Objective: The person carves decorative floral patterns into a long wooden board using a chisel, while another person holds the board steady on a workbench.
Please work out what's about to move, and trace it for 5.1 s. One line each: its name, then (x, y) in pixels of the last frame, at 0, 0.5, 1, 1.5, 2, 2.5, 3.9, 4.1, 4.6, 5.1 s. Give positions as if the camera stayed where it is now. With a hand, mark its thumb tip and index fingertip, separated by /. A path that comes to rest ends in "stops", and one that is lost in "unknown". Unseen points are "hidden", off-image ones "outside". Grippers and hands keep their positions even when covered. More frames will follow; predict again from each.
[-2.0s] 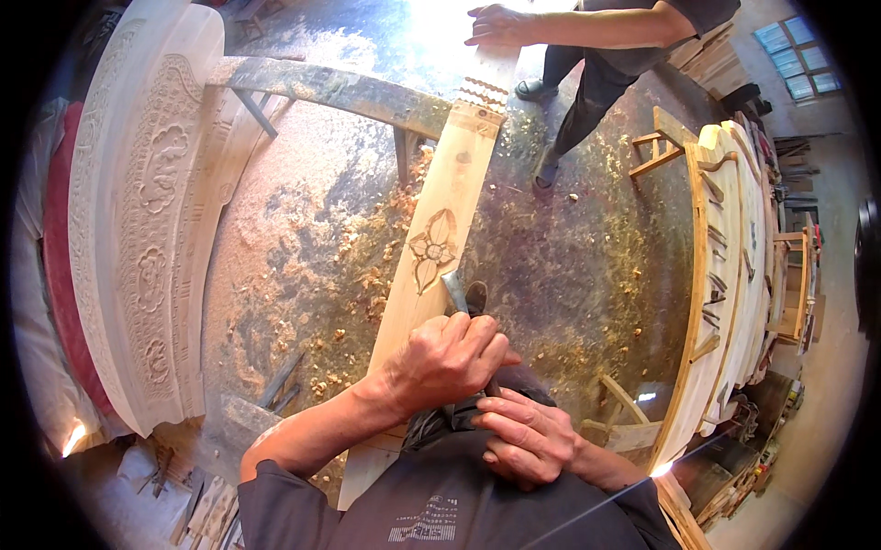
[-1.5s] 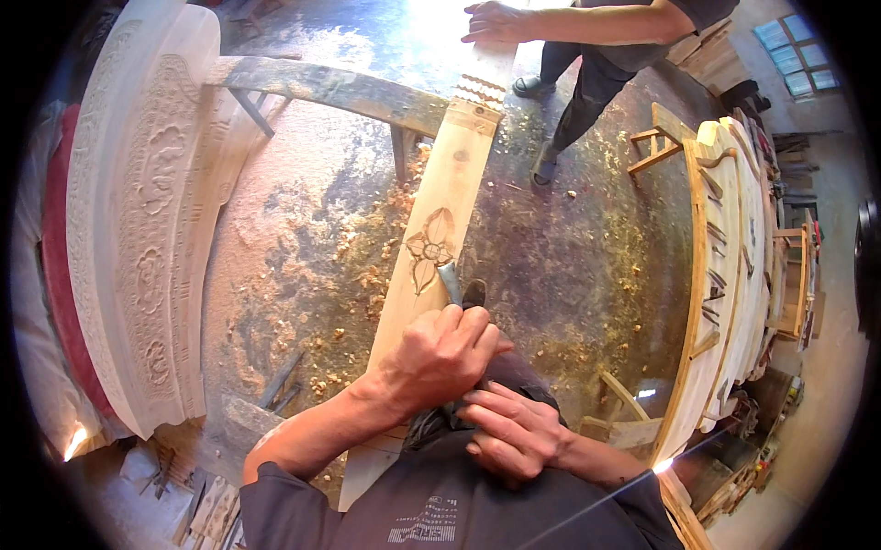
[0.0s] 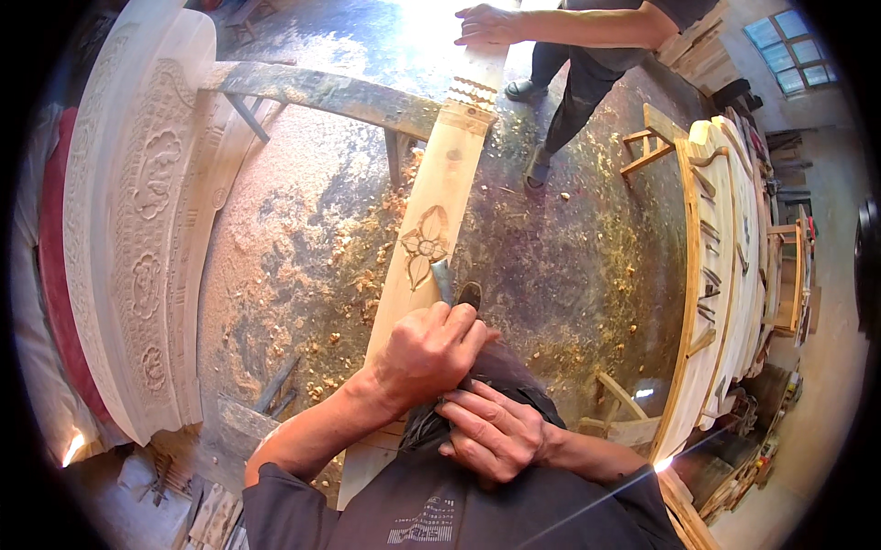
wood-handled carving chisel: (461, 355) (471, 361) (477, 354) (447, 365) (526, 350) (526, 302) (496, 358) stops
left hand: (491, 336)/(461, 342) (493, 352)/(471, 352) (494, 342)/(471, 341) (486, 348)/(456, 349) (487, 345)/(511, 315) (485, 318)/(516, 276) (483, 339)/(477, 328) (483, 337)/(474, 330) (474, 335)/(474, 326) (475, 331)/(472, 323)
right hand: (439, 440)/(465, 426) (479, 444)/(488, 428) (470, 434)/(480, 412) (451, 455)/(454, 432) (597, 385)/(569, 360) (600, 305)/(568, 304) (503, 432)/(521, 402) (506, 427)/(520, 400) (512, 422)/(520, 398) (511, 419)/(519, 395)

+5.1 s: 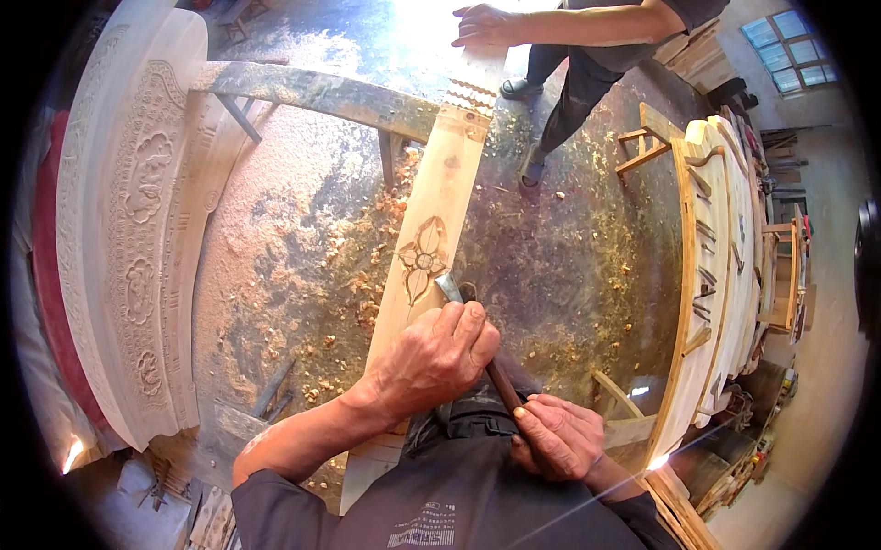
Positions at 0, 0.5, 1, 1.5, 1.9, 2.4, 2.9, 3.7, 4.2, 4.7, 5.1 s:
wood-handled carving chisel: (496, 370) (495, 367) (498, 368) (500, 362) (525, 348) (517, 370) (504, 367) (521, 365) (552, 288) (570, 238) (543, 195)
left hand: (474, 344)/(471, 337) (471, 343)/(473, 333) (475, 347)/(476, 337) (475, 343)/(478, 330) (483, 348)/(516, 309) (472, 357)/(496, 329) (468, 346)/(485, 323) (464, 346)/(486, 322) (523, 352)/(519, 330) (514, 261)/(519, 250) (483, 240)/(500, 224)
right hand: (511, 430)/(520, 409) (513, 426)/(520, 404) (514, 430)/(521, 409) (519, 422)/(523, 401) (537, 411)/(545, 387) (543, 430)/(551, 402) (527, 427)/(534, 400) (560, 403)/(551, 363) (585, 271)/(547, 279) (603, 212)/(568, 226) (573, 181)/(540, 184)

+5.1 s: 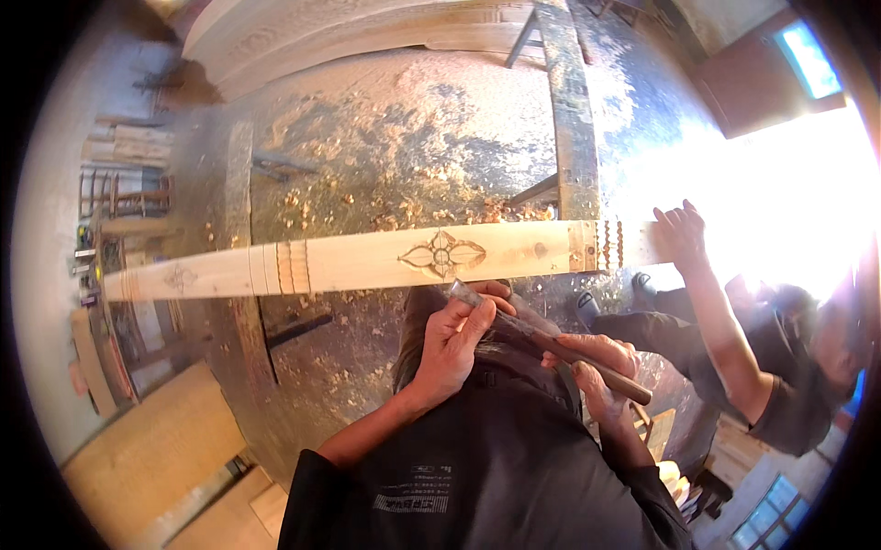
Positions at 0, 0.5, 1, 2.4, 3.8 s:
wood-handled carving chisel: (549, 344) (556, 328) (558, 326) (551, 327) (544, 324)
right hand: (571, 366)/(558, 338) (581, 338)/(566, 322) (583, 336)/(569, 320) (581, 338)/(564, 325) (576, 339)/(558, 327)

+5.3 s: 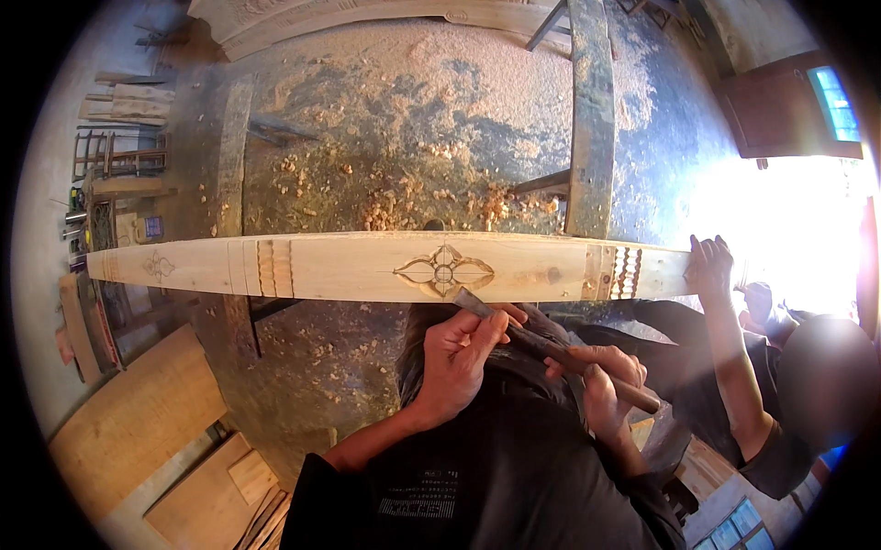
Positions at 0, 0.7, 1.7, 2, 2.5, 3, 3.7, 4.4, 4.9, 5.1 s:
wood-handled carving chisel: (553, 351) (556, 340) (569, 349) (545, 339) (553, 318) (584, 286) (522, 299) (519, 334) (509, 347) (489, 335)
left hand: (497, 316)/(516, 323) (495, 307)/(517, 318) (508, 318)/(519, 322) (460, 324)/(480, 288) (470, 308)/(486, 264) (420, 307)/(427, 281) (369, 285)/(388, 261) (363, 278)/(391, 255) (366, 299)/(374, 281) (353, 305)/(357, 294)
right hand: (585, 369)/(569, 352) (585, 348)/(568, 336) (590, 361)/(564, 342) (577, 358)/(551, 333) (588, 346)/(562, 314) (607, 298)/(580, 266) (537, 318)/(523, 286) (527, 360)/(524, 335) (513, 376)/(515, 353) (495, 367)/(496, 341)

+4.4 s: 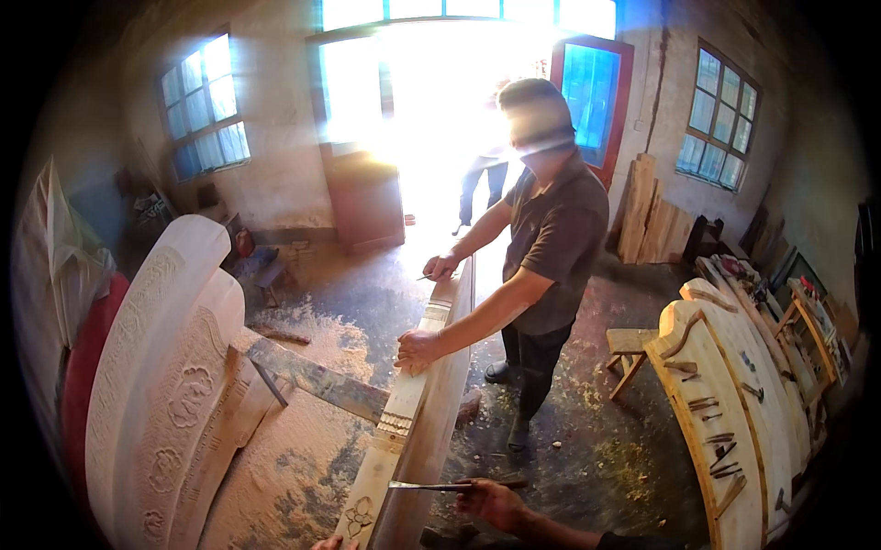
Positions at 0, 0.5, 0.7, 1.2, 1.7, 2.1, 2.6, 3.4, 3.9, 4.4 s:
wood-handled carving chisel: (457, 487) (466, 494) (446, 507) (463, 510) (474, 534) outside outside outside outside outside
left hand: outside/(356, 542) outside outside outside outside outside/(397, 544) outside/(396, 543) outside/(399, 540) outside outside
right hand: (479, 482)/(459, 483) (490, 492)/(471, 490) (471, 505)/(451, 503) (481, 513)/(470, 503) (497, 531)/(484, 529) outside outside outside outside outside

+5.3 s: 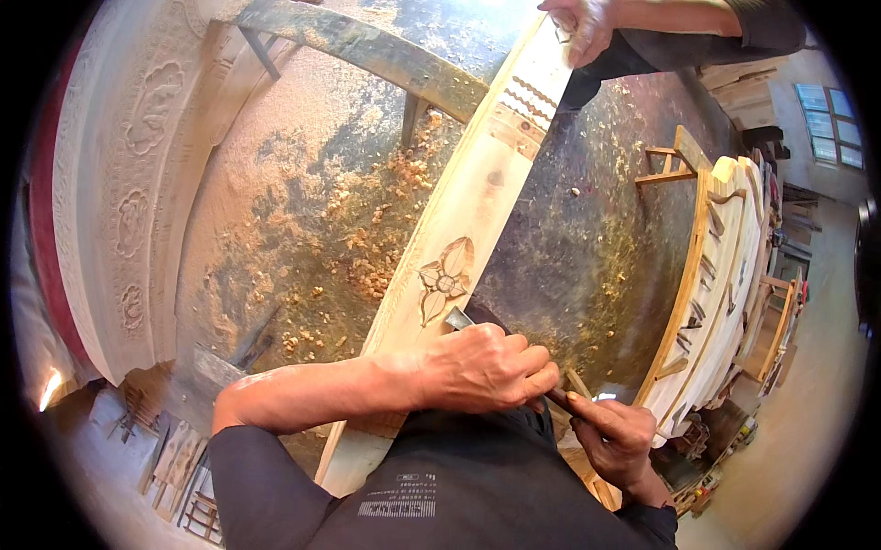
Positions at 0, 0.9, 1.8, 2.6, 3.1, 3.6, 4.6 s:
wood-handled carving chisel: (534, 381) (539, 372) (542, 369) (538, 361) (540, 357) (539, 371) (539, 356)
left hand: (529, 393)/(538, 371) (534, 374)/(539, 357) (531, 376)/(561, 351) (530, 371)/(556, 345) (528, 365)/(554, 338) (533, 368)/(566, 348) (520, 360)/(559, 336)
right hand: (580, 417)/(571, 397) (584, 401)/(576, 382) (586, 401)/(582, 376) (584, 391)/(578, 366) (584, 382)/(578, 358) (587, 385)/(583, 370) (586, 377)/(578, 354)

